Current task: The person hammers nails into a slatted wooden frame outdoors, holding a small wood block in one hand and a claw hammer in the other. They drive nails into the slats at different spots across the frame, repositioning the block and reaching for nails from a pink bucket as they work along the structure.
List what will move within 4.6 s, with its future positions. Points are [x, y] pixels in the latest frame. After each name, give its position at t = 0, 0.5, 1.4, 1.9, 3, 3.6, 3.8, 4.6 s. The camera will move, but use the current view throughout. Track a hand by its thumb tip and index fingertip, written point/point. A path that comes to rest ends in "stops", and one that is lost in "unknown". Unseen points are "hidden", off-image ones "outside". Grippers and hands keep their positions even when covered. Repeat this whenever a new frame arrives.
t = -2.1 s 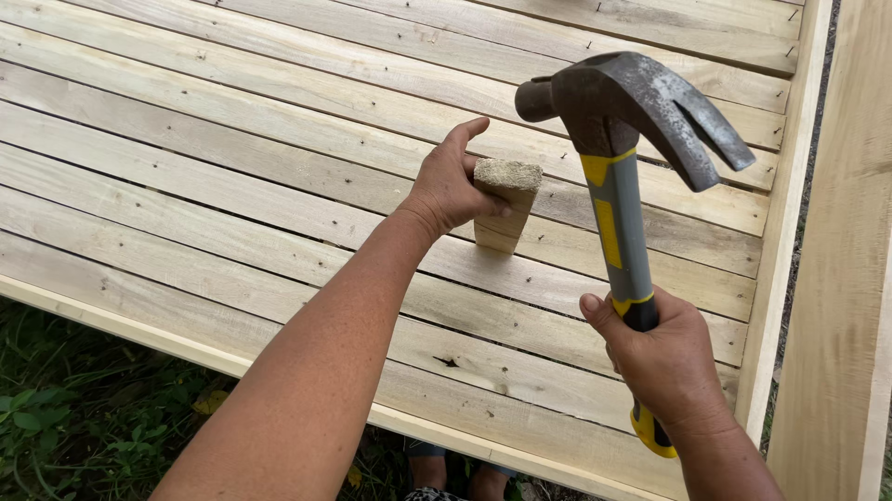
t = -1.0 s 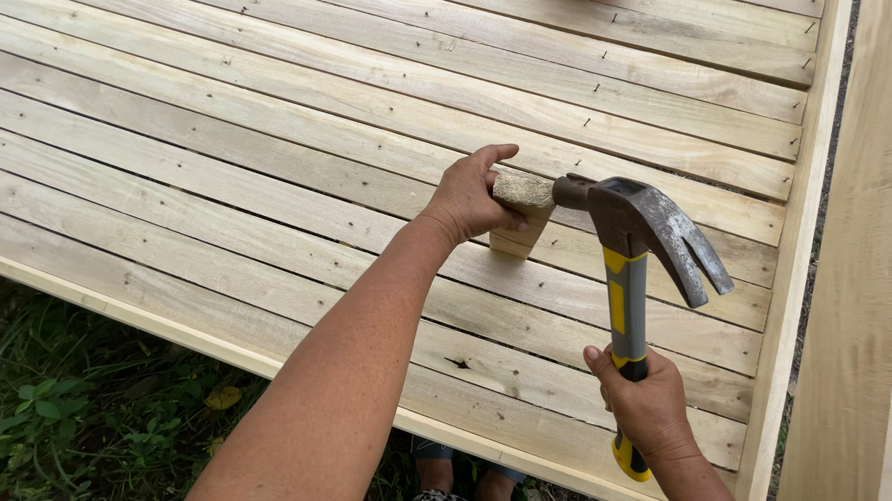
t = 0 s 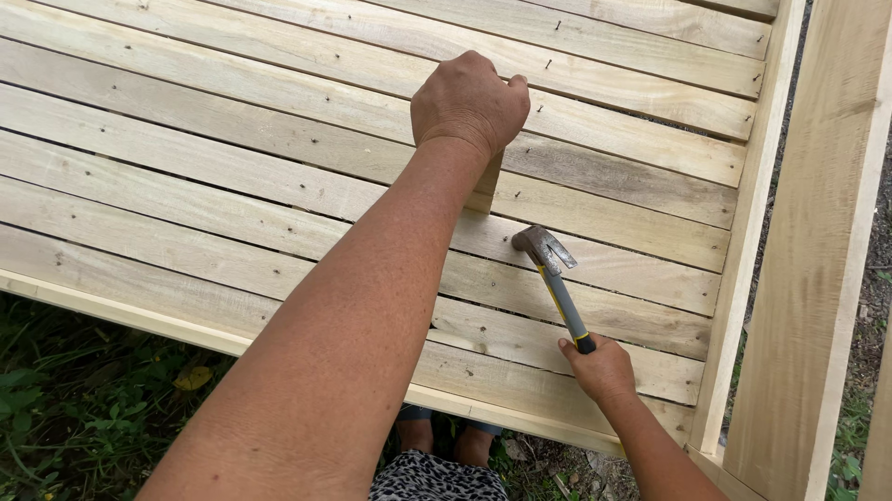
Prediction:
claw hammer with grey and yellow handle: [571, 317] [570, 298] [582, 290] [582, 279] [586, 284] [577, 311] [599, 298] [567, 272]
small wood block: [486, 160] [487, 155] [483, 154] [484, 152] [481, 152] [476, 165] [477, 165] [470, 171]
left hand: [514, 77]/[493, 108] [499, 81]/[490, 105] [494, 71]/[482, 87] [496, 70]/[483, 83] [492, 79]/[486, 100] [515, 122]/[482, 133] [494, 113]/[473, 128] [489, 131]/[466, 133]
right hand: [559, 344]/[574, 360] [561, 328]/[577, 339] [574, 327]/[590, 338] [570, 321]/[587, 333] [572, 321]/[583, 332] [562, 338]/[575, 350] [570, 321]/[581, 336] [551, 294]/[561, 304]

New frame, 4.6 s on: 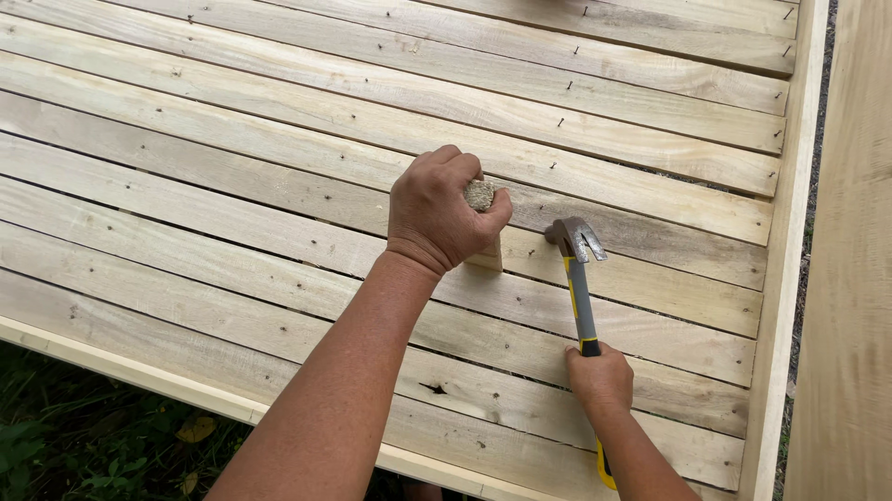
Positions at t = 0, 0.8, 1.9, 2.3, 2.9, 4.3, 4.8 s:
claw hammer with grey and yellow handle: [585, 323] [588, 332] [587, 338] [582, 341] [568, 345] [581, 341] [576, 336]
small wood block: [482, 227] [490, 151] [509, 184] [547, 192] [509, 182] [508, 174] [504, 172]
left hand: [501, 187]/[478, 189] [493, 104]/[470, 116] [535, 155]/[516, 160] [563, 170]/[552, 170] [535, 148]/[517, 152] [534, 130]/[519, 132] [532, 133]/[516, 130]
right hand: [569, 347]/[580, 357] [575, 356]/[583, 364] [575, 363]/[581, 373] [565, 363]/[575, 375] [556, 367]/[567, 385] [570, 371]/[583, 380] [568, 364]/[579, 375]

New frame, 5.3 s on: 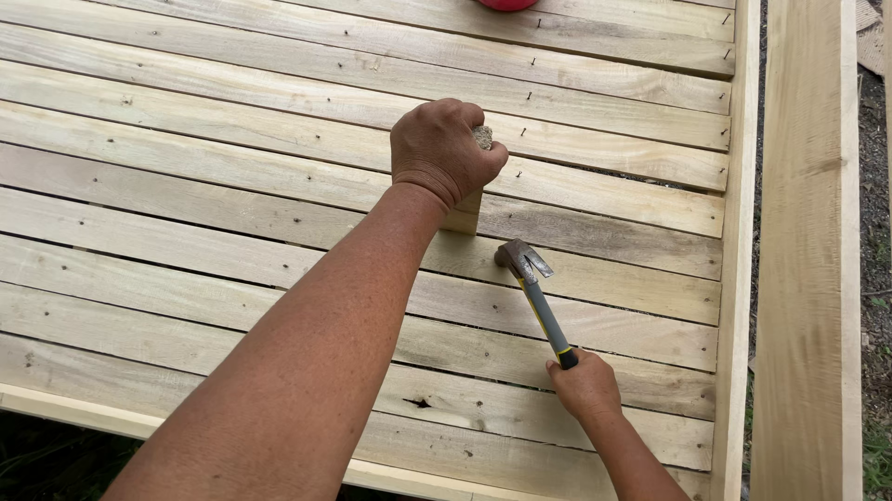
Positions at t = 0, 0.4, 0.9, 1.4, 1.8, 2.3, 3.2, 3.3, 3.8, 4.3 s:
claw hammer with grey and yellow handle: [552, 328] [566, 329] [562, 330] [557, 335] [556, 337] [561, 339] [552, 306] [557, 295] stops
small wood block: [468, 181] [476, 192] [424, 184] [479, 150] [469, 179] [466, 189] [470, 179] stops
left hand: [490, 142]/[474, 144] [497, 161]/[481, 164] [416, 137]/[408, 141] [496, 108]/[483, 109] [488, 132]/[477, 131] [488, 143]/[473, 152] [488, 118]/[473, 129] [489, 115]/[474, 128] [490, 122]/[474, 131] [489, 123]/[474, 134]
right hand: [550, 366]/[560, 371] [550, 354]/[559, 362] [552, 356]/[560, 364] [547, 361]/[555, 367] [546, 364]/[555, 371] [549, 364]/[558, 371] [534, 332]/[545, 344] [539, 322]/[550, 337] [539, 329]/[552, 341] [546, 329]/[557, 333]

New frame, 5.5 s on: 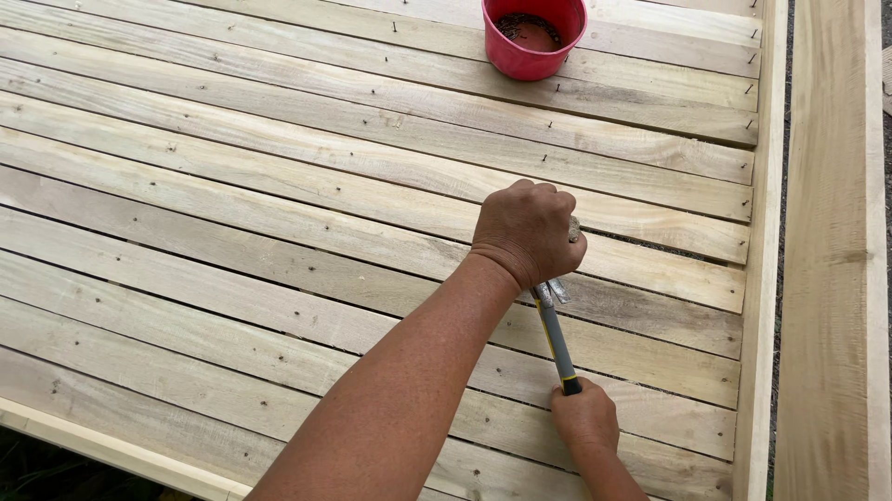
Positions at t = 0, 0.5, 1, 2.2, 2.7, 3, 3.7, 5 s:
claw hammer with grey and yellow handle: [563, 359] [569, 370] [579, 380] [574, 396] [573, 391] [597, 303] [626, 281] [564, 339]
small wood block: [552, 248] [539, 254] [506, 230] [514, 219] [515, 213] [513, 214] [518, 211] [523, 210]
left hand: [568, 230]/[552, 228] [559, 230]/[539, 233] [524, 183]/[504, 189] [542, 185]/[524, 189] [542, 169]/[527, 173] stops
right hand: [557, 386]/[563, 390] [564, 395]/[571, 398] [573, 406]/[580, 416] [569, 418]/[578, 427] [555, 408]/[566, 423] [564, 344]/[572, 361] [576, 320]/[582, 341] [549, 365]/[559, 377]

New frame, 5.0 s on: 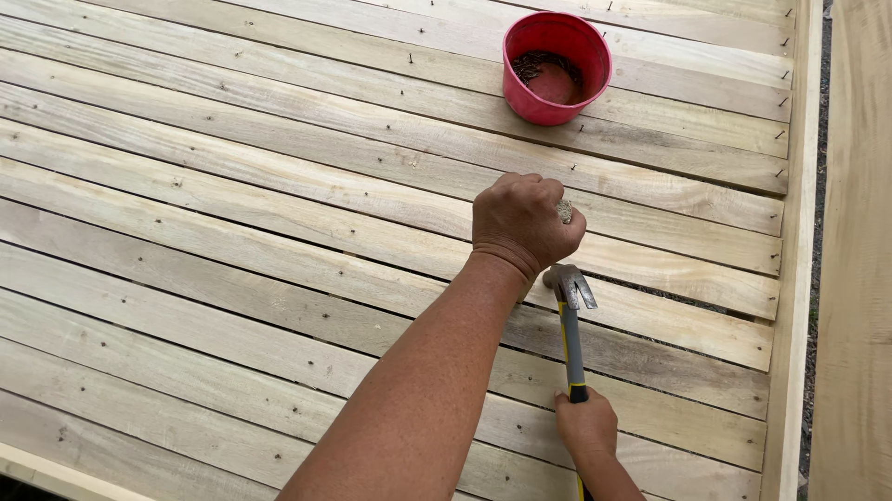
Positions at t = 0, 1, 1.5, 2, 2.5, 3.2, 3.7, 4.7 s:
claw hammer with grey and yellow handle: [574, 365] [556, 354] [463, 334] [467, 318] [469, 326] [464, 332] [442, 212] [471, 241]
small wood block: [542, 250] [404, 225] [315, 210] [323, 210] [327, 167] [344, 169] stops
left hand: [565, 206]/[551, 215] [398, 173]/[379, 185] [314, 158]/[298, 165] [323, 161]/[311, 170] [318, 116]/[306, 128] [356, 147]/[309, 96] [360, 154]/[280, 118] [364, 156]/[303, 127]
right hand: [559, 391]/[568, 403] [536, 377]/[549, 397] [449, 358]/[465, 378] [449, 349]/[469, 359] [453, 356]/[468, 376] [448, 363]/[464, 376] [409, 276]/[430, 298] [438, 295]/[458, 314]

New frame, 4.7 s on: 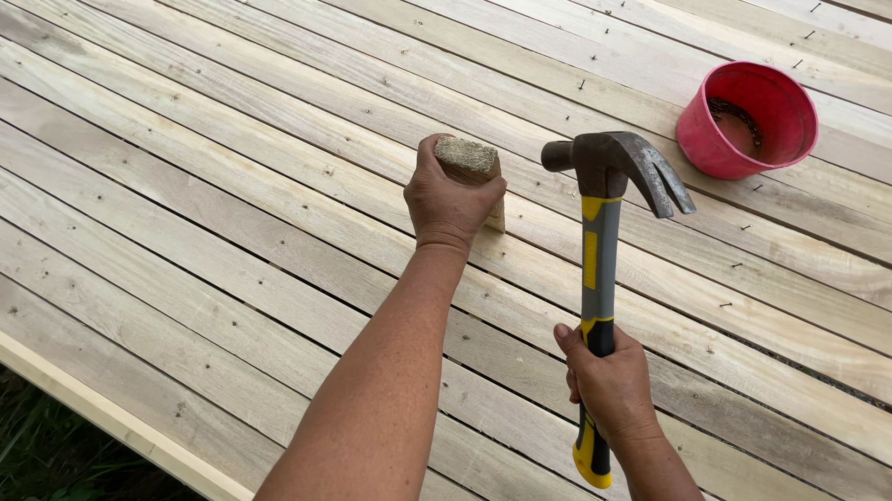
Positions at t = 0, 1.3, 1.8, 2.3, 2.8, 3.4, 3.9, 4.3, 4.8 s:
claw hammer with grey and yellow handle: [599, 281] [560, 331] [566, 324] [561, 332] [588, 302] [561, 352] [556, 350] [573, 308] [565, 328]
small wood block: [475, 184] [483, 179] [489, 176] [496, 178] [497, 169] [500, 162] stops
left hand: [504, 175]/[449, 136] [510, 172]/[458, 134] [517, 169]/[462, 130] [500, 159]/[499, 112] [461, 176]/[492, 95] [476, 166]/[490, 84] [482, 164]/[490, 82] [502, 168]/[491, 84] [532, 148]/[494, 80]
right hand: [554, 330]/[570, 354] [548, 365]/[563, 378] [553, 361]/[568, 377] [551, 366]/[563, 381] [564, 343]/[585, 369] [544, 383]/[562, 398] [547, 390]/[563, 394] [552, 358]/[573, 382] [552, 375]/[571, 394]

